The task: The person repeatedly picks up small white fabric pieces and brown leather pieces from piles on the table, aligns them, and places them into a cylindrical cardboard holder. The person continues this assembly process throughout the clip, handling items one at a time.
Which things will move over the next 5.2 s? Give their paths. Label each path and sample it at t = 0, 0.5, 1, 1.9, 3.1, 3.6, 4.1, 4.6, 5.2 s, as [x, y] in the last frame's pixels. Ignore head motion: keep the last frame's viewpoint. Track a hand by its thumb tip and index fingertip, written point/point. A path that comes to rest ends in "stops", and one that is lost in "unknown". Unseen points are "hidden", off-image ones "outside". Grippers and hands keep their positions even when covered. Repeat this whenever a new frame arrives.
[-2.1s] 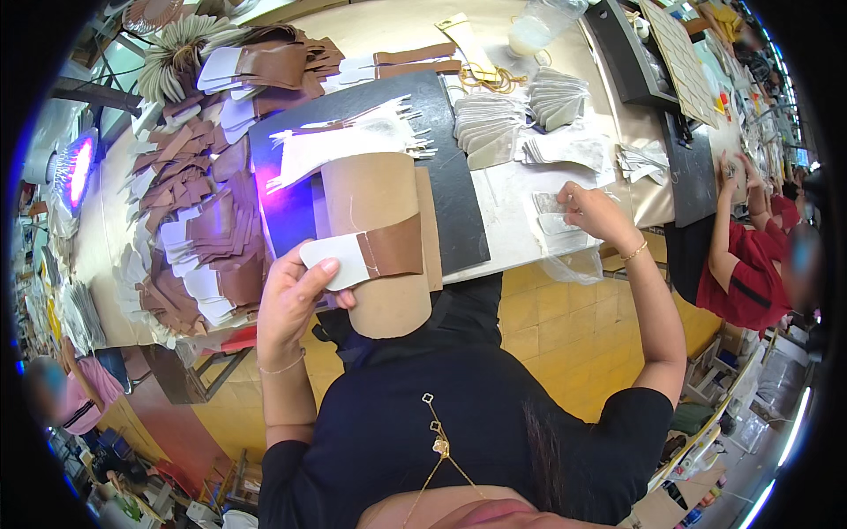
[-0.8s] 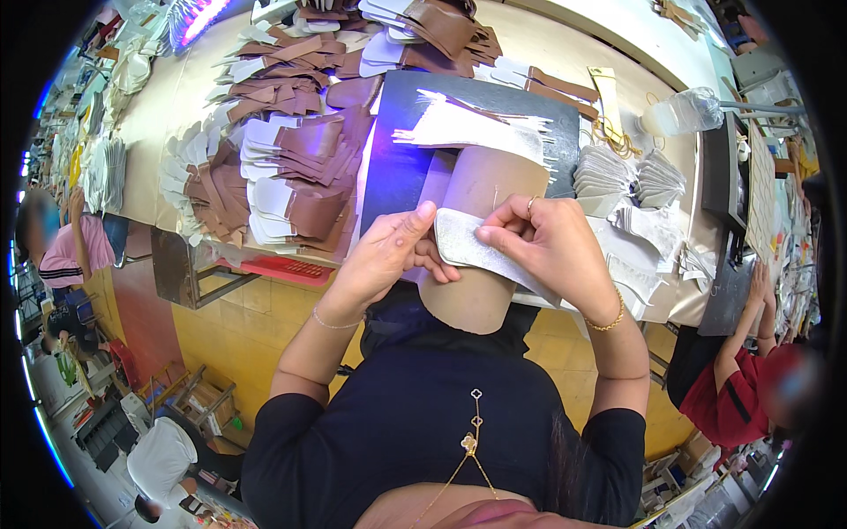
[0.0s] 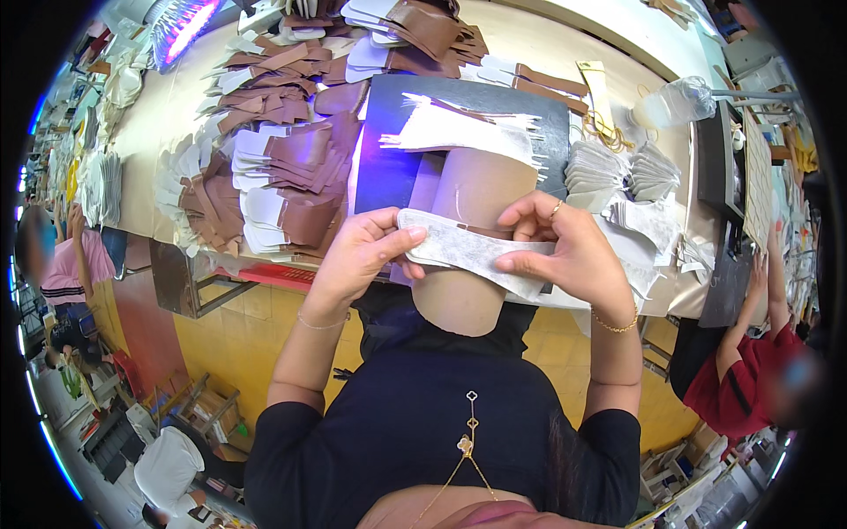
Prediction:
brown leather piece with white end: [479, 231] [471, 231] [493, 233] [511, 277] hidden hidden hidden hidden hidden
white fabric piece: [472, 251] [473, 251] [495, 252] [515, 272] hidden hidden hidden hidden hidden
brown leather piece with white end: [287, 214] [287, 214] [287, 214] [287, 214] [293, 225] [361, 264] [466, 266] [453, 287] [483, 248]
white fabric piece: [635, 264] [635, 264] [635, 264] [635, 264] [635, 264] [622, 271] [563, 270] [465, 266] [474, 266]
left hand: [423, 228]/[432, 231] [420, 229]/[430, 231] [413, 224]/[418, 226] [490, 290]/[479, 270] [277, 226]/[284, 209] [326, 273]/[329, 260] [426, 242]/[437, 251] [412, 225]/[445, 248] [415, 243]/[422, 245]
right hand: [497, 260]/[504, 226] [502, 252]/[524, 218] [394, 326]/[396, 232] [511, 289]/[492, 226] [621, 230]/[623, 219] [620, 279]/[624, 272] [567, 264]/[568, 257] [484, 259]/[492, 255] [512, 281]/[518, 244]

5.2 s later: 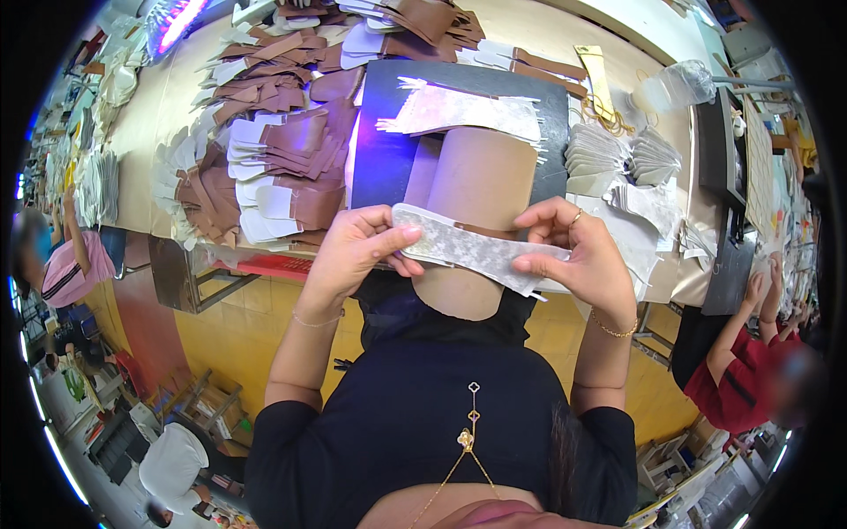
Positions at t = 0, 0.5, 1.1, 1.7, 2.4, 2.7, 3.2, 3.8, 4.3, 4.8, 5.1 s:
brown leather piece with white end: [483, 230] [476, 227] [437, 213] [498, 265] hidden hidden hidden hidden hidden hidden hidden
white fabric piece: [474, 249] [463, 251] [473, 236] [501, 255] [470, 99] stops
brown leather piece with white end: [298, 205] [298, 205] [298, 205] [298, 205] [302, 205] [294, 204] [299, 224] [470, 249] [446, 266] [451, 268] [482, 237]
white fabric piece: [629, 262] [629, 262] [629, 262] [629, 262] [629, 262] [627, 257] [626, 254] [578, 259] [475, 256] [476, 253] [484, 257]
left hand: [414, 227]/[421, 228] [418, 224]/[426, 229] [419, 224]/[425, 227] [471, 270]/[458, 259] [280, 205]/[262, 201] [270, 208]/[263, 209] [267, 230]/[270, 212] [443, 240]/[434, 238] [425, 218]/[444, 237] [439, 228]/[441, 241] [419, 225]/[421, 240]
right hand: [513, 263]/[518, 226] [499, 246]/[517, 210] [429, 321]/[433, 225] [507, 274]/[526, 188] [515, 111]/[516, 82] [574, 165]/[580, 139] [624, 265]/[631, 250] [583, 256]/[586, 252] [486, 249]/[496, 247] [486, 254]/[497, 246] [508, 275]/[520, 245]

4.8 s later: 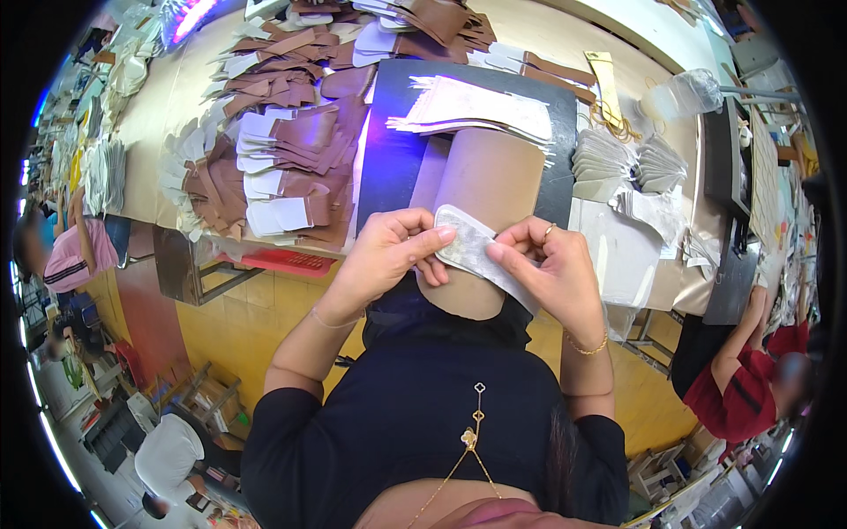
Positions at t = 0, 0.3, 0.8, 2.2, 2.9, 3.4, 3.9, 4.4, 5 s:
brown leather piece with white end: [457, 267] [488, 237] [481, 238] [488, 217] hidden hidden hidden hidden hidden
white fabric piece: [483, 251] [490, 256] [494, 257] [571, 247] [549, 112] hidden hidden hidden hidden
stack of fabric-lined leather pieces: [476, 114] [476, 114] [476, 114] [476, 114] [481, 119] [470, 118] [461, 86] [465, 66] [450, 25]
yellow rubber band: hidden hidden hidden hidden hidden [586, 111] [620, 108] [588, 147] [638, 246]
left hand: [446, 227]/[447, 240] [426, 224]/[428, 238] [425, 221]/[426, 239] [462, 215]/[453, 216] [477, 123]/[479, 89] [467, 132]/[460, 99] [456, 98]/[464, 78] [326, 92]/[522, 54] outside/[478, 21]
right hand: [492, 254]/[503, 247] [512, 276]/[526, 247] [508, 261]/[531, 239] [506, 245]/[517, 141] [532, 117]/[542, 95] [590, 106]/[599, 105] [629, 96]/[633, 87] [598, 195]/[584, 40] [612, 378]/[598, 340]

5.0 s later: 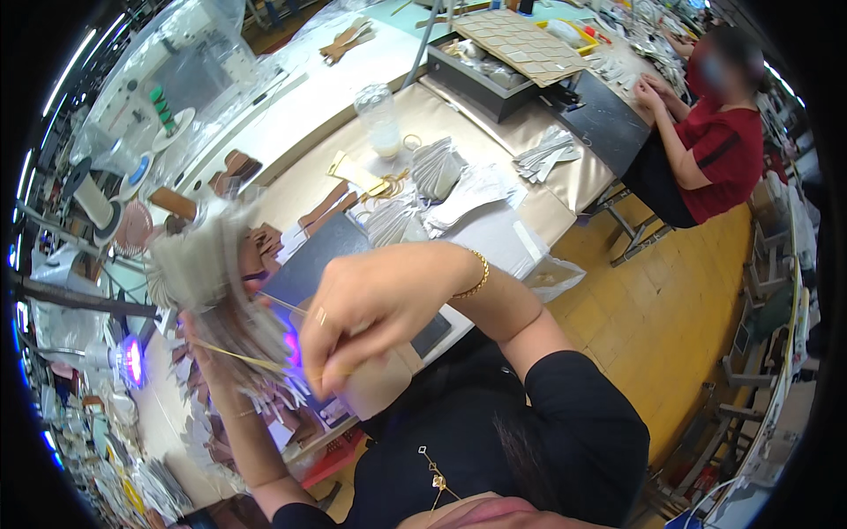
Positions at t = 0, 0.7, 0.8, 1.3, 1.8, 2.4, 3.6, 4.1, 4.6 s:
stack of fabric-lined leather pieces: [222, 291] [249, 316] [252, 312] [297, 360] [328, 326] [361, 344] [266, 131] stops
yellow rubber band: [251, 354] [336, 264] [323, 323] [316, 360] [301, 331] [351, 334] hidden hidden hidden
small pale stick: hidden hidden hidden hidden hidden hidden [285, 118] [311, 203] [555, 198]
left hand: [178, 312]/[227, 277] [224, 417]/[244, 277] [211, 397]/[268, 290] [311, 369]/[296, 319] [339, 370]/[323, 327] [339, 353]/[345, 313] [356, 313]/[314, 286] [338, 307]/[322, 282] [322, 300]/[306, 267]
right hand: [346, 396]/[342, 381] [341, 262]/[331, 178] [343, 359]/[321, 191] [351, 397]/[251, 296] [348, 350]/[292, 277] [406, 343]/[378, 297] [283, 126]/[289, 120] [313, 214]/[307, 207] [560, 216]/[562, 203]

